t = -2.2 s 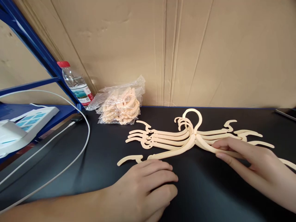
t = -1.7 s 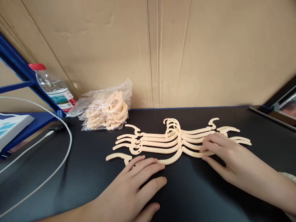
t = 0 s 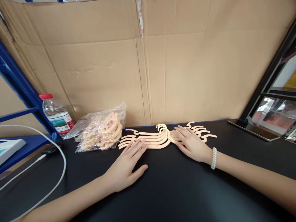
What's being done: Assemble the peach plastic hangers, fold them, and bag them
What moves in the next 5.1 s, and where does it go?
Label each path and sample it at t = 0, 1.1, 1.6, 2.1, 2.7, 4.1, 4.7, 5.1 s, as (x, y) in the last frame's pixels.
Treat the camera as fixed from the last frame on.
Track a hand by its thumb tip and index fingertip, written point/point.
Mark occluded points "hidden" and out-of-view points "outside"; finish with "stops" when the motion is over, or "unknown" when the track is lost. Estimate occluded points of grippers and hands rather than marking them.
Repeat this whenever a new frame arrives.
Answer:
left hand: (145, 166)/(150, 148) (142, 168)/(151, 167) (141, 168)/(151, 167) (143, 168)/(151, 169) (143, 165)/(148, 168) (144, 167)/(150, 169) stops
right hand: (177, 143)/(172, 134) (176, 157)/(173, 159) (177, 155)/(173, 158) (178, 153)/(173, 155) (183, 150)/(183, 153) (190, 145)/(185, 145) (190, 146)/(185, 145) (187, 146)/(188, 150)

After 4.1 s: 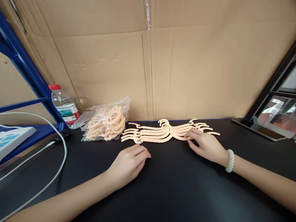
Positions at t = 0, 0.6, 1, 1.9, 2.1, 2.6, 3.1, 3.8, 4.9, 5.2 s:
peach folding plastic hanger: (172, 134) (172, 134) (173, 134) (176, 126) (173, 131) (168, 133) (166, 133) (164, 128) (171, 162) (165, 163)
left hand: (145, 156)/(151, 159) (146, 157)/(151, 160) (146, 160)/(152, 158) (142, 146)/(139, 137) (141, 144)/(135, 131) (145, 151)/(148, 147) (144, 145)/(141, 147) (144, 143)/(141, 145) (147, 145)/(145, 147) (149, 146)/(149, 145)
right hand: (192, 140)/(186, 139) (191, 141)/(186, 140) (188, 140)/(189, 144) (192, 139)/(189, 138) (190, 142)/(187, 142) (189, 143)/(181, 140) (209, 135)/(198, 135) (190, 140)/(186, 133) (188, 137)/(190, 139) (177, 169)/(165, 161)

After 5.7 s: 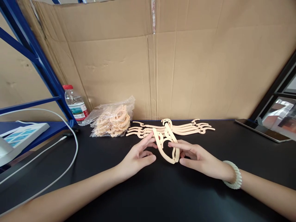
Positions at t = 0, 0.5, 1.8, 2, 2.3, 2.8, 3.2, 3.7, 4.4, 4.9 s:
peach folding plastic hanger: (168, 149) (170, 153) (167, 161) (167, 159) stops
peach folding plastic hanger: (172, 131) (172, 131) (172, 131) (172, 131) (172, 131) (172, 131) (172, 131) (172, 131) (174, 132) (182, 117)
left hand: (157, 156)/(157, 131) (159, 160)/(163, 134) (163, 173)/(168, 153) (162, 171)/(167, 151) (161, 169)/(168, 150) (156, 157)/(160, 145) (151, 150)/(152, 141) (151, 152)/(153, 144) (150, 153)/(154, 146) (148, 149)/(150, 140)
right hand: (178, 160)/(166, 145) (178, 166)/(164, 149) (176, 172)/(167, 164) (178, 171)/(167, 163) (178, 169)/(165, 159) (181, 166)/(168, 155) (187, 150)/(178, 145) (192, 140)/(185, 133) (189, 138)/(188, 141) (194, 131)/(194, 131)

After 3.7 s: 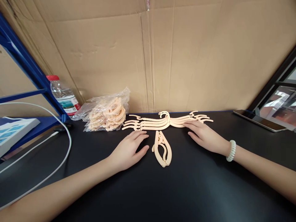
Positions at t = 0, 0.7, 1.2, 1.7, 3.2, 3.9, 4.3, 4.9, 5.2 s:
peach folding plastic hanger: (169, 124) (171, 124) (179, 109) (173, 118) (166, 130) (166, 129) (164, 122) (163, 127) (167, 143)
left hand: (147, 145)/(149, 137) (147, 146)/(150, 139) (144, 142)/(146, 133) (141, 136)/(136, 119) (141, 132)/(141, 136) (138, 131)/(140, 134) (136, 129)/(137, 132) (136, 128)/(137, 131) (141, 131)/(140, 135)
right hand: (190, 132)/(183, 126) (186, 130)/(186, 133) (192, 123)/(191, 122) (190, 128)/(187, 127) (194, 123)/(188, 121) (194, 124)/(188, 122) (189, 129)/(185, 130) (189, 128)/(186, 122) (189, 126)/(192, 123)

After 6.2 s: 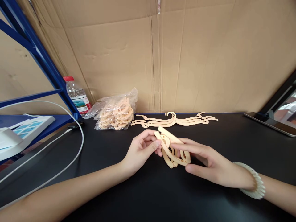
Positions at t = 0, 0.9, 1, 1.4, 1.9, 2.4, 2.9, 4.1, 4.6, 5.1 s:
peach folding plastic hanger: (170, 156) (170, 156) (170, 156) (170, 156) (170, 156) (170, 156) (172, 150) (166, 145) stops
peach folding plastic hanger: (175, 149) (179, 152) (179, 150) (183, 151) (183, 144) (188, 139) (189, 145) (181, 142) stops
left hand: (163, 141)/(161, 138) (168, 151)/(168, 146) (166, 151)/(167, 148) (167, 161)/(175, 159) (163, 161)/(176, 144) (162, 156)/(174, 139) (164, 164)/(175, 152) (153, 141)/(155, 132) (153, 145)/(155, 133) (153, 147)/(156, 135)
right hand: (185, 167)/(170, 145) (183, 157)/(171, 140) (184, 156)/(172, 140) (186, 152)/(174, 139) (190, 146)/(178, 133) (190, 143)/(180, 133) (190, 147)/(181, 140) (200, 127)/(199, 129) (203, 124)/(199, 121) (199, 129)/(194, 122)

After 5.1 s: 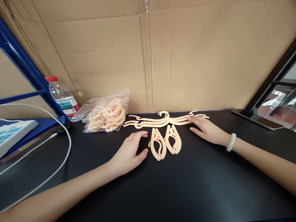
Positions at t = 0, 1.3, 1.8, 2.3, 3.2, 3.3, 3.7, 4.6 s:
peach folding plastic hanger: (169, 121) (178, 107) (171, 122) (165, 135) (165, 127) (165, 128) (166, 133) (163, 149)
left hand: (146, 148)/(148, 135) (144, 140)/(145, 131) (142, 137)/(138, 121) (141, 135)/(134, 125) (136, 131)/(133, 120) (136, 132)/(133, 120) (137, 132)/(139, 127) (139, 131)/(138, 124)
right hand: (191, 128)/(186, 121) (197, 117)/(198, 118) (196, 124)/(194, 125) (192, 130)/(190, 132) (190, 128)/(186, 128) (190, 128)/(184, 127) (194, 121)/(188, 119) (188, 133)/(182, 124)

